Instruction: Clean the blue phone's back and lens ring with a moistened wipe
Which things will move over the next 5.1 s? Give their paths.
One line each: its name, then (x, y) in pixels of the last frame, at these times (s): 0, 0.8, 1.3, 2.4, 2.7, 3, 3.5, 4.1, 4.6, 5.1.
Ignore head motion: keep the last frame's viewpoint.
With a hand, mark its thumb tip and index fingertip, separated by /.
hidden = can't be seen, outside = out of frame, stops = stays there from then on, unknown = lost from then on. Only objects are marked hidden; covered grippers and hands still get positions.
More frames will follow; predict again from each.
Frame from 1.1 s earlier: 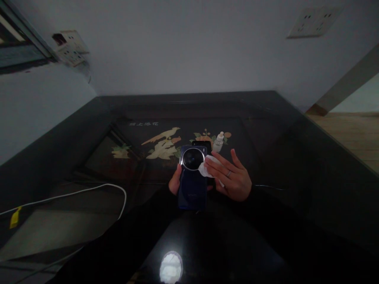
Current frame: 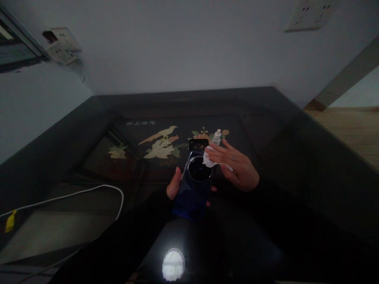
blue smartphone: (195, 184) (199, 199) (189, 177) (189, 175) (193, 179) (196, 182) (196, 184) (195, 187) (196, 185) (199, 185)
white cleaning wipe: (210, 159) (211, 167) (209, 165) (197, 171) (200, 179) (230, 143) (202, 161) (205, 158) (215, 157) (209, 160)
left hand: (181, 166)/(211, 172) (185, 168)/(215, 172) (169, 157)/(199, 157) (170, 156)/(197, 154) (175, 158)/(194, 156) (182, 161)/(200, 158) unknown
right hand: (222, 166)/(206, 158) (221, 167)/(206, 169) (216, 174)/(204, 166) (205, 186)/(193, 175) (209, 184)/(193, 176) (236, 146)/(222, 135) (209, 168)/(197, 156) (215, 166)/(202, 156) (225, 163)/(210, 151) (220, 170)/(206, 158)

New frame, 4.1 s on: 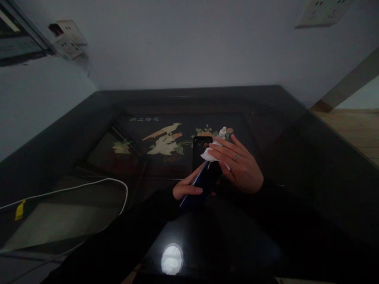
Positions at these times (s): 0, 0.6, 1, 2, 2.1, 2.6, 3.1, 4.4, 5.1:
blue smartphone: (200, 183) (201, 181) (204, 180) (200, 174) (201, 173) (198, 174) (199, 172) (196, 170) (193, 174)
white cleaning wipe: (211, 154) (221, 153) (215, 156) (195, 197) (195, 197) (192, 212) (192, 200) (188, 208) (188, 206)
left hand: (204, 189)/(211, 162) (209, 203)/(207, 158) (211, 204)/(205, 159) (181, 175)/(203, 159) (180, 168)/(204, 158) (191, 167)/(199, 153) (182, 162)/(201, 153) (196, 174)/(196, 151) (185, 161)/(205, 162)
right hand: (220, 162)/(207, 152) (231, 159)/(217, 146) (226, 167)/(213, 154) (209, 213)/(192, 200) (208, 212)/(193, 199) (206, 227)/(186, 216) (205, 212)/(189, 201) (197, 221)/(182, 208) (202, 224)/(183, 210)

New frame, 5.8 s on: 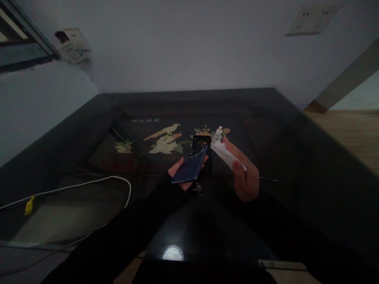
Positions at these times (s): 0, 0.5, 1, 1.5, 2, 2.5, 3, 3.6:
blue smartphone: (191, 166) (194, 174) (198, 183) (205, 188) (204, 178) (201, 175) stops
white cleaning wipe: (227, 155) (210, 163) (220, 155) (221, 155) (234, 144) (196, 171) (190, 178) (243, 152)
right hand: (234, 163)/(223, 147) (217, 184)/(206, 166) (226, 173)/(218, 155) (228, 155)/(212, 151) (239, 142)/(227, 139) (201, 188)/(188, 175) (196, 196)/(183, 181) (256, 152)/(242, 146)

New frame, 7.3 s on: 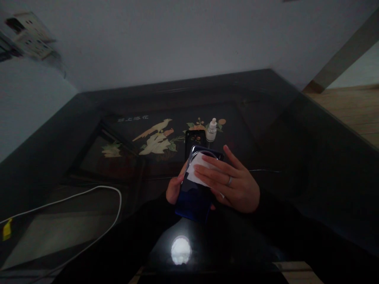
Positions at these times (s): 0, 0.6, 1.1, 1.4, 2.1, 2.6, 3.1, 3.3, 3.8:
blue smartphone: (198, 186) (201, 184) (197, 181) (194, 177) (203, 201) (194, 178) (196, 184) (191, 173) (184, 162)
white cleaning wipe: (200, 170) (225, 155) (195, 172) (203, 169) (210, 168) (198, 168) (204, 154) (199, 161) (231, 146)
left hand: (187, 175)/(201, 158) (188, 173)/(203, 156) (185, 160)/(196, 156) (173, 157)/(192, 151) (189, 168)/(213, 166) (177, 158)/(193, 151) (184, 165)/(201, 154) (175, 156)/(190, 146) (169, 150)/(192, 146)
right hand: (212, 185)/(197, 174) (234, 159)/(217, 147) (201, 191)/(187, 177) (214, 187)/(198, 175) (225, 174)/(204, 170) (209, 184)/(193, 174) (213, 168)/(199, 155) (212, 173)/(197, 162) (233, 143)/(229, 141)

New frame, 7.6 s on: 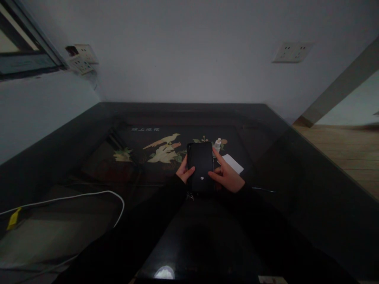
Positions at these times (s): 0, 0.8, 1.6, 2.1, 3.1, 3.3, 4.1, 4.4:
blue smartphone: (203, 166) (198, 165) (196, 164) (197, 164) (212, 182) (213, 182) (217, 185) (217, 185)
black phone case: (191, 164) (196, 167) (196, 166) (197, 165) (213, 183) (214, 183) (219, 187) (219, 187)
left hand: (196, 166)/(188, 153) (199, 171)/(190, 153) (196, 167)/(194, 157) (195, 167)/(192, 156) (212, 189)/(209, 163) (212, 188)/(209, 162) (214, 193)/(210, 163) (214, 193)/(210, 164)
right hand: (208, 173)/(212, 151) (204, 175)/(212, 151) (203, 186)/(204, 188) (202, 185)/(208, 187) (230, 167)/(229, 166) (229, 167)/(231, 166) (224, 162)/(223, 162) (222, 164)/(222, 163)

